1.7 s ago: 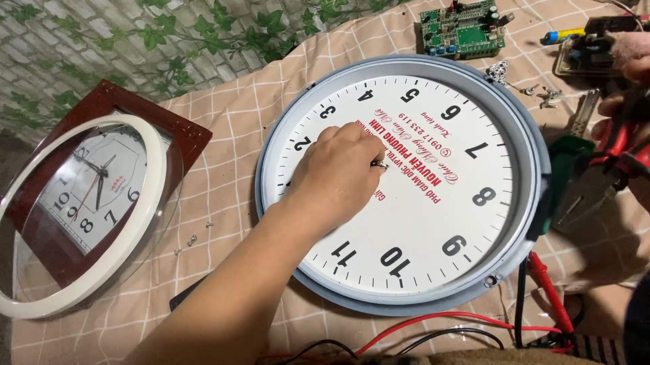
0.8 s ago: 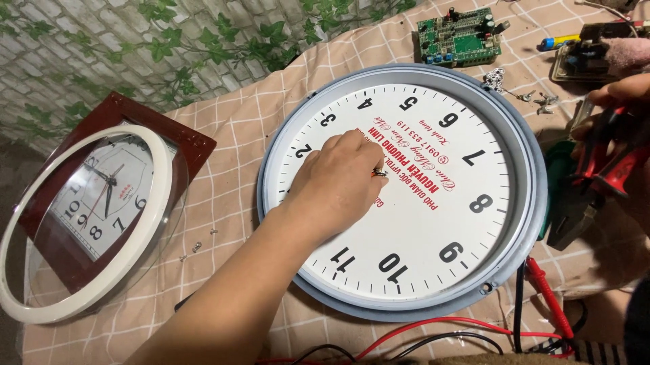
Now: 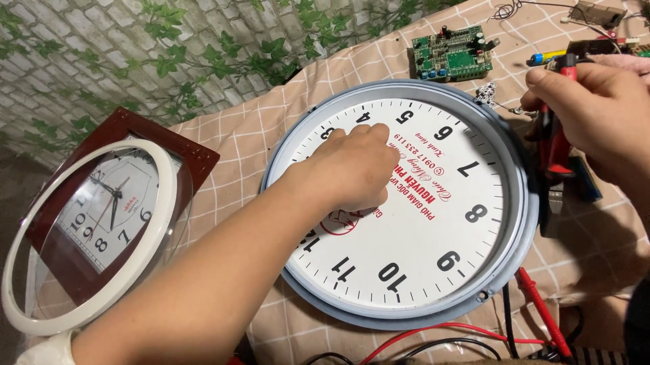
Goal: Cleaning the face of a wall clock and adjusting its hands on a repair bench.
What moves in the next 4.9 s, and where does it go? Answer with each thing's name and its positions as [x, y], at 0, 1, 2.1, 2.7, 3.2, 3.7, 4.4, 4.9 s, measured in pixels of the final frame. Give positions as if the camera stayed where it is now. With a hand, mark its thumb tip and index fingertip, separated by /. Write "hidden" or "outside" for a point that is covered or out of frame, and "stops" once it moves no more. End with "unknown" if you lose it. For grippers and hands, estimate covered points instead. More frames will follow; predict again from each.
red and black pliers: [558, 142] [554, 153] [549, 152] [540, 164] [566, 158] stops
black clock hands: hidden [350, 159] hidden hidden [378, 154] hidden hidden [408, 202]
left hand: [376, 189]/[377, 179] [367, 169]/[380, 183] [374, 184]/[371, 178] [392, 176]/[362, 182] [377, 183]/[366, 185] [361, 190]/[364, 175] [341, 207]/[342, 148] [340, 205]/[342, 145]
right hand: [531, 71]/[527, 99] [528, 83]/[515, 114] [524, 86]/[522, 119] [503, 101]/[530, 82] [395, 188]/[388, 175] [394, 173]/[380, 167] [372, 181]/[374, 173] [374, 181]/[352, 182]

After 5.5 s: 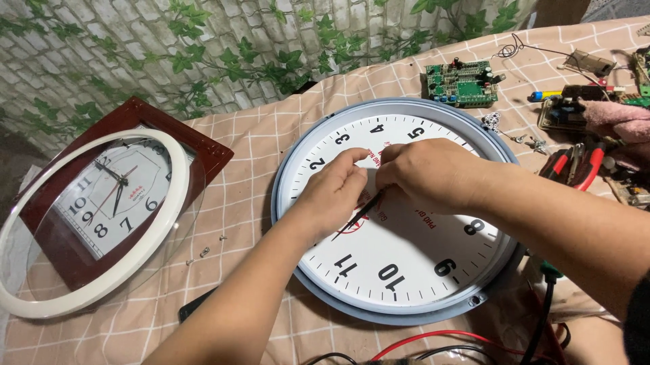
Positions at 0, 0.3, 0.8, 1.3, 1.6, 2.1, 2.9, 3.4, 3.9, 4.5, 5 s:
black clock hands: [357, 215] [352, 211] [363, 197] [352, 185] [353, 185] [357, 179] [378, 168] [392, 186] [390, 189] [392, 192] [394, 194]
left hand: [358, 175]/[365, 159] [330, 134]/[357, 151] [321, 132]/[353, 152] [378, 213]/[377, 211] [371, 221]/[375, 211] [385, 226]/[377, 201] [385, 200]/[376, 193] [379, 194]/[385, 187] [367, 198]/[374, 192] [374, 195]/[381, 192] [388, 208]/[384, 190]
right hand: [391, 194]/[381, 191] [388, 195]/[381, 187] [390, 195]/[394, 182] [395, 193]/[404, 181] [388, 192]/[394, 177] [395, 195]/[395, 186] [407, 194]/[396, 190] [411, 193]/[401, 179] [399, 189]/[393, 184] [401, 204]/[399, 204] [411, 189]/[398, 188]

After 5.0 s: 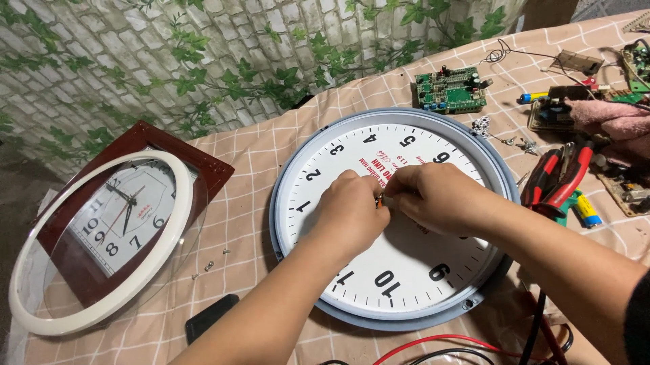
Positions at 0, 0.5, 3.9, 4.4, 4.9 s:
black clock hands: [384, 202] hidden [408, 237] [406, 240] hidden
left hand: [377, 215]/[374, 198] [362, 201]/[371, 192] [398, 201]/[373, 198] [391, 199]/[375, 201] [376, 206]/[373, 203]

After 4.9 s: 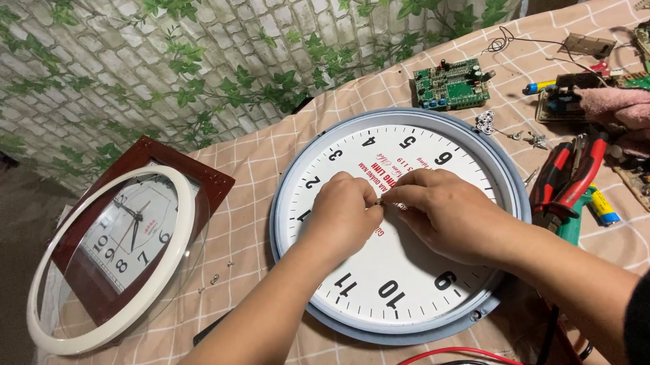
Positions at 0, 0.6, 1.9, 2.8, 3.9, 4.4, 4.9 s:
black clock hands: hidden hidden [382, 178] [387, 202] [395, 243] [378, 253] hidden
right hand: [401, 213]/[387, 199] [400, 218]/[383, 200] [402, 217]/[385, 204] [404, 209]/[396, 201] [397, 225]/[397, 221] [398, 223]/[400, 231] [402, 218]/[395, 200]

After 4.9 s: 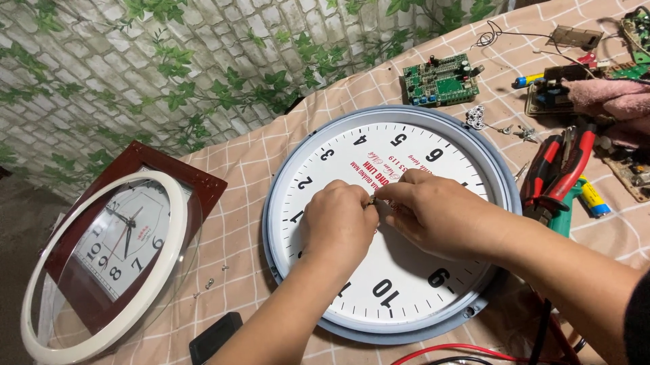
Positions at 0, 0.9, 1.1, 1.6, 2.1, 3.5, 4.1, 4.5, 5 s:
black clock hands: hidden hidden hidden [355, 178] [381, 171] hidden [382, 251] [374, 230] [366, 205]
left hand: [365, 211]/[364, 206] [368, 223]/[366, 221] [365, 221]/[361, 219] [366, 213]/[361, 212] [365, 211]/[367, 200] [367, 214]/[369, 217] [378, 207]/[365, 216] [362, 209]/[365, 210] [360, 213]/[367, 192]
right hand: [391, 216]/[384, 198] [392, 220]/[376, 193] [392, 220]/[375, 194] [391, 221]/[375, 197] [390, 225]/[382, 197] [389, 229]/[394, 219] [389, 236]/[397, 240] [390, 234]/[393, 233] [391, 234]/[393, 230]

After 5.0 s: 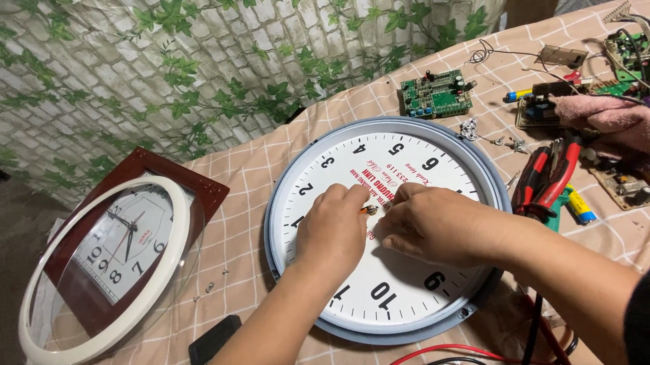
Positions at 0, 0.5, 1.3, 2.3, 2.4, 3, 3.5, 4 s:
black clock hands: [364, 211] [363, 210] [361, 184] hidden hidden hidden [391, 247] hidden
left hand: [358, 218]/[365, 198] [358, 219]/[358, 213] [368, 217]/[364, 210] [364, 215]/[362, 211] [364, 215]/[362, 214] [364, 215]/[365, 220] [378, 208]/[367, 222] [367, 215]/[364, 219]
right hand: [387, 238]/[389, 235] [382, 239]/[386, 203] [384, 242]/[381, 210] [386, 243]/[387, 205] [386, 242]/[387, 206] [385, 245]/[387, 213] [388, 249]/[387, 228] [389, 243]/[388, 218]

